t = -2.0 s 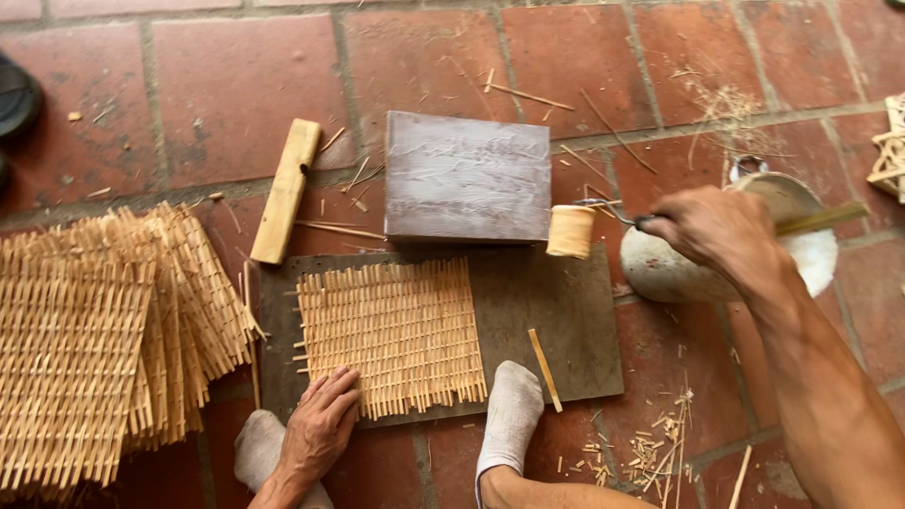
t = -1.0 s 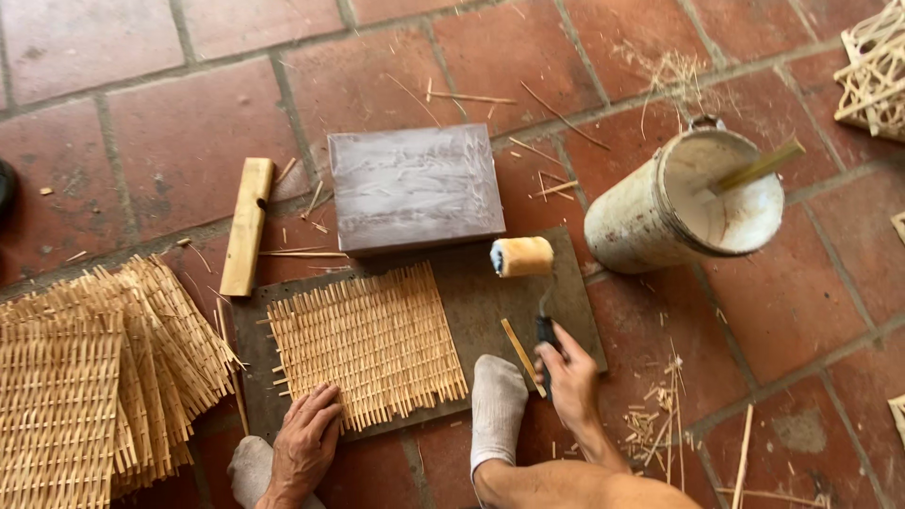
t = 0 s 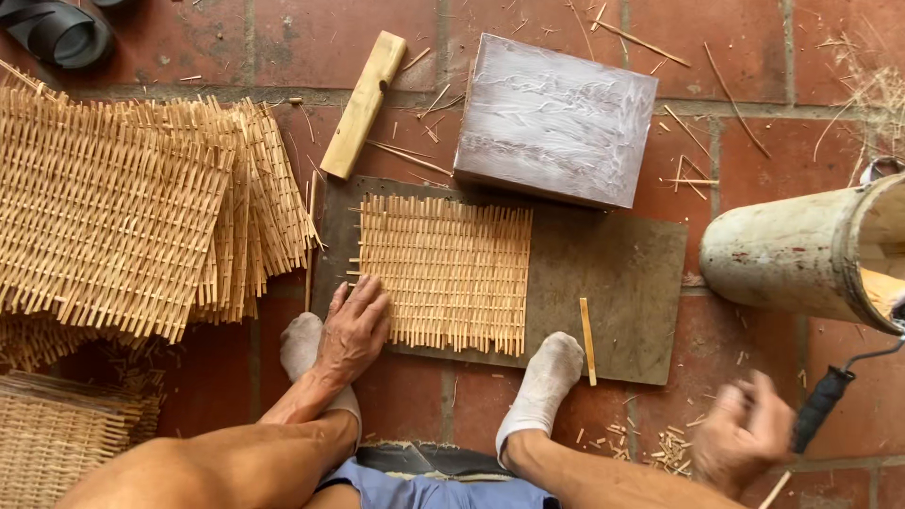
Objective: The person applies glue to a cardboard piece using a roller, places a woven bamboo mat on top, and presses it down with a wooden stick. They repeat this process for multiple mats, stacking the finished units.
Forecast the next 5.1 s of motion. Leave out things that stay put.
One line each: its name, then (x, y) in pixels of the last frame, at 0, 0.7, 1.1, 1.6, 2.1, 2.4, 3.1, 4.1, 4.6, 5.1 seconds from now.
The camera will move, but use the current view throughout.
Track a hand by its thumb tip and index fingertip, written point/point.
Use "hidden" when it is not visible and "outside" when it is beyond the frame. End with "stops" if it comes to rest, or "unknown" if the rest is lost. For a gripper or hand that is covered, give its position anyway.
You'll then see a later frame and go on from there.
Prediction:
woven bamboo mat: (443, 276) (443, 276) (437, 277) (464, 254) (525, 159) (558, 132) (557, 131) (546, 192) (539, 231) (480, 292)
left hand: (387, 315)/(385, 292) (343, 224)/(337, 211) (339, 261)/(331, 252) (280, 217)/(305, 206) (419, 154)/(420, 141) (468, 120)/(467, 111) (472, 121)/(467, 116) (455, 162)/(453, 161) (446, 214)/(445, 211) (387, 286)/(388, 280)
right hand: (740, 396)/(756, 380) (578, 256)/(579, 246) (511, 273)/(511, 267) (616, 284)/(607, 263) (630, 197)/(635, 179) (651, 159)/(654, 145) (643, 155)/(648, 148) (633, 218)/(637, 213) (622, 266)/(629, 256) (573, 309)/(576, 299)

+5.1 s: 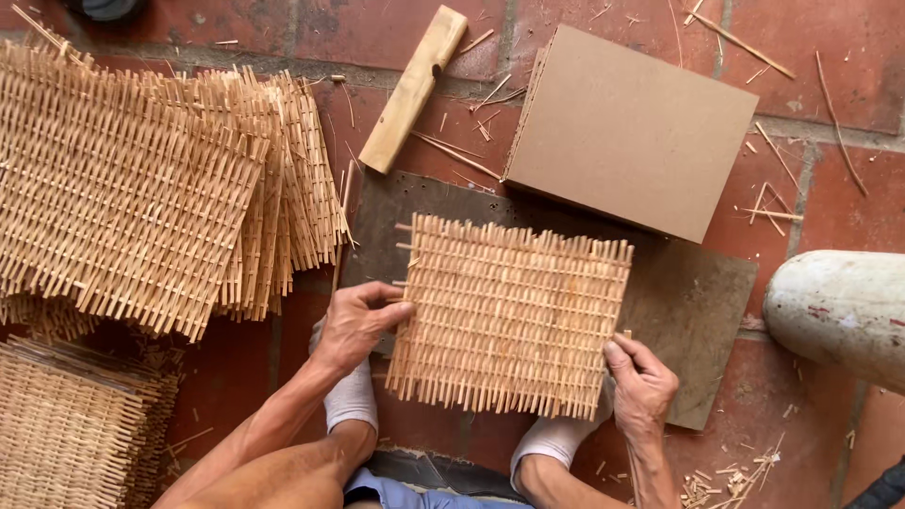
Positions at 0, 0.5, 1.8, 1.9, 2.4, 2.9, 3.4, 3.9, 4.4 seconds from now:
woven bamboo mat: (509, 317) (490, 335) (495, 347) (492, 342) (479, 320) (487, 318) (484, 321) (488, 326) (509, 324)
left hand: (408, 305)/(410, 296) (403, 317)/(403, 320) (356, 338)/(349, 323) (357, 334)/(350, 321) (353, 329)/(346, 314) (356, 323)/(352, 312) (351, 319)/(346, 306) (355, 317)/(350, 303) (361, 312)/(356, 294)
right hand: (611, 348)/(615, 335) (585, 355)/(587, 346) (630, 407)/(643, 390) (631, 406)/(648, 382) (616, 356)/(625, 338) (620, 364)/(633, 345) (621, 380)/(627, 363) (630, 382)/(636, 365) (658, 379)/(659, 366)

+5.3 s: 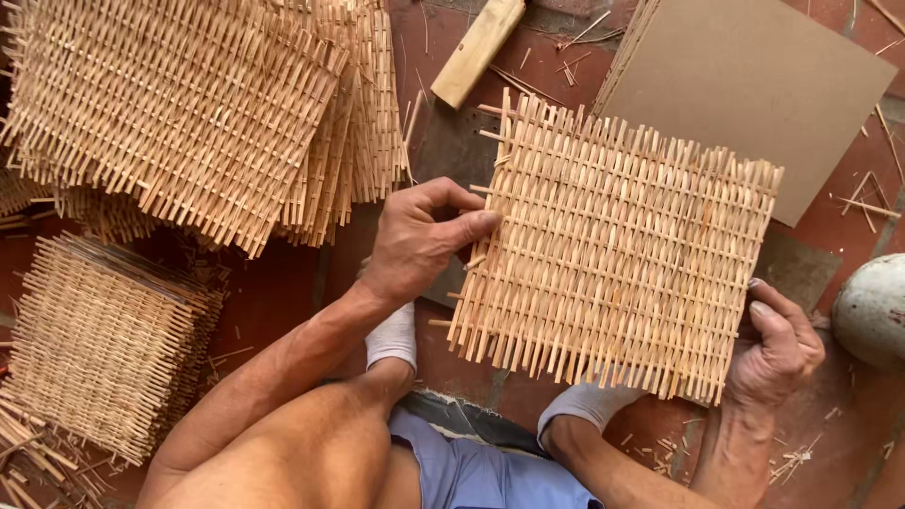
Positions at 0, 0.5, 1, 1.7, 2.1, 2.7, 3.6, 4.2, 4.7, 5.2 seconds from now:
woven bamboo mat: (615, 247) (592, 211) outside (86, 311) (90, 304) (93, 298) (77, 307) (98, 339) stops
woven bamboo mat: (177, 113) (177, 113) (177, 113) (177, 113) (177, 113) (177, 113) (177, 113) (152, 37) (277, 115) (294, 130)
left hand: (488, 214)/(488, 212) (427, 201)/(423, 191) outside (39, 380)/(36, 383) (39, 368)/(34, 367) (54, 362)/(53, 366) (20, 344)/(38, 315) (126, 313)/(102, 339) (120, 318)/(119, 284) (198, 234)/(201, 225)
right hand: (764, 314)/(753, 286) (770, 246)/(798, 227) outside (62, 231)/(67, 225) (82, 223)/(86, 217) (90, 212)/(92, 217) (81, 233)/(82, 239) (343, 153)/(348, 148) (602, 194)/(599, 166) (742, 331)/(734, 323)

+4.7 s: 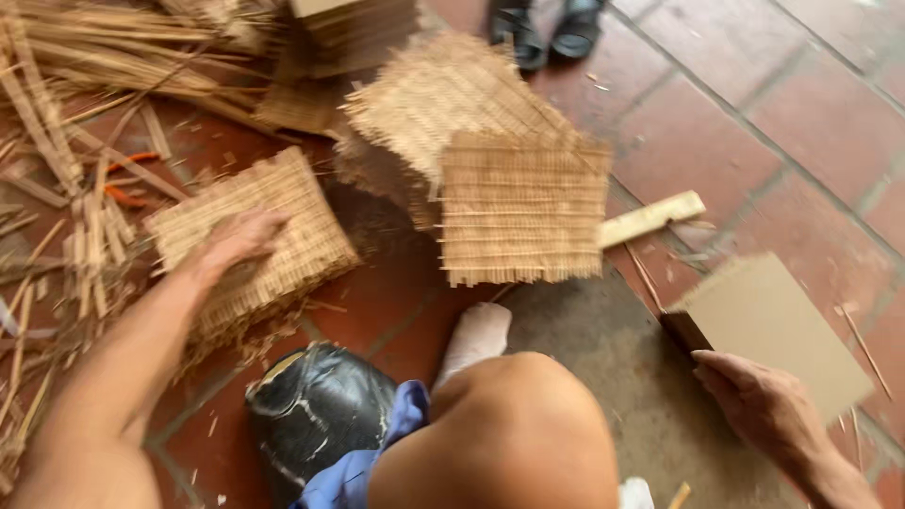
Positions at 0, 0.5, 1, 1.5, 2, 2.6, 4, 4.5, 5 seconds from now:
woven bamboo mat: (523, 208) (495, 220) (512, 221) (574, 384) (584, 391) (610, 390) stops
thin flat bamboo stick: (680, 496) (680, 496) outside outside outside (801, 503) (720, 399) (699, 377) (672, 347)
left hand: (282, 246)/(297, 224) (407, 234)/(403, 229) (478, 244)/(483, 227) (519, 343)/(505, 328) (536, 414)/(570, 370) (579, 461)/(616, 428) (585, 466)/(619, 442) (586, 466)/(617, 438) (586, 466)/(610, 433)
right hand: (701, 375)/(702, 357) outside outside outside outside (703, 508)/(696, 500) (661, 405)/(653, 397) (646, 382)/(639, 376) (629, 353)/(622, 346)

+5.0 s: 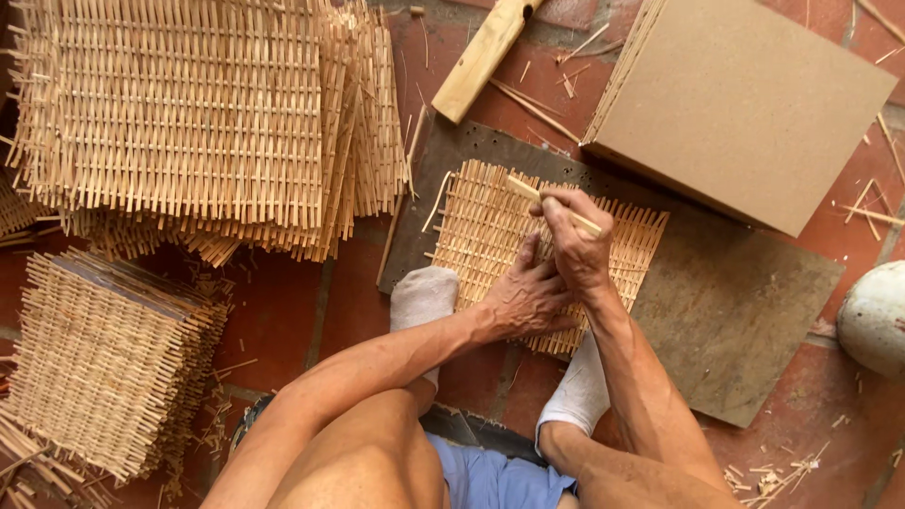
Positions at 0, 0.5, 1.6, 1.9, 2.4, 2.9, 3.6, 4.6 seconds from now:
thin flat bamboo stick: (554, 206) (544, 203) (520, 196) (552, 201) (568, 217) (692, 266) (683, 263) (660, 246)
left hand: (578, 327)/(590, 278) (577, 330)/(594, 274) (580, 319)/(594, 263) (576, 329)/(593, 274) (573, 330)/(586, 283) (578, 340)/(593, 287) (588, 337)/(610, 285) (593, 334)/(614, 282)
right hand: (550, 200)/(540, 195) (537, 200)/(531, 199) (514, 194)/(507, 188) (551, 195)/(541, 187) (566, 211)/(557, 203) (689, 249)/(682, 246) (679, 251)/(670, 247) (657, 236)/(647, 234)

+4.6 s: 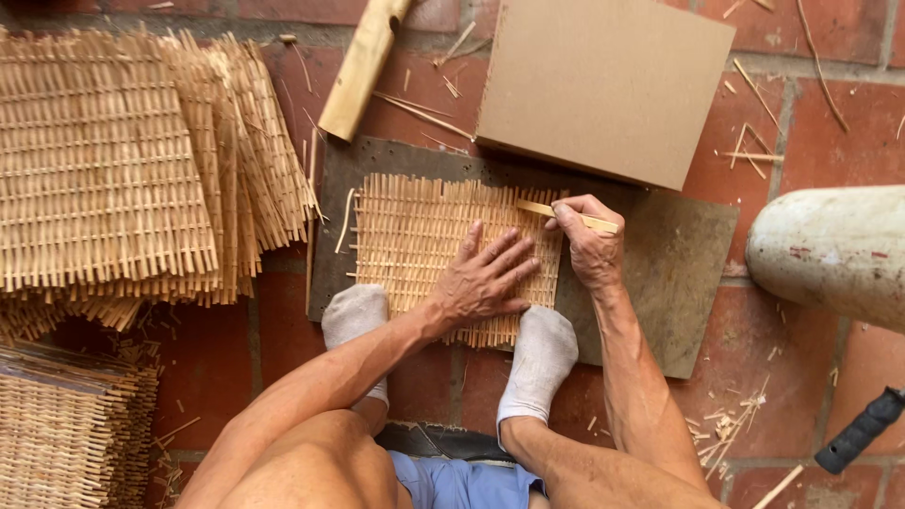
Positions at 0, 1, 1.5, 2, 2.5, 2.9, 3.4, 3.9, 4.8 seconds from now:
thin flat bamboo stick: (567, 216) (527, 208) (522, 205) (530, 201) (482, 201) (480, 198) (486, 198) (598, 224) (591, 219)
left hand: (530, 312)/(540, 259) (532, 308)/(539, 253) (532, 305)/(534, 252) (533, 305)/(541, 252) (499, 307)/(505, 251) (500, 314)/(507, 256) (495, 308)/(504, 252) (527, 305)/(541, 264) (527, 307)/(541, 268)
right hand: (562, 207)/(555, 207) (519, 203)/(514, 202) (515, 200)/(510, 197) (526, 192)/(519, 189) (472, 198)/(468, 194) (474, 192)/(467, 191) (483, 189)/(475, 191) (588, 217)/(585, 216) (580, 207)/(575, 212)

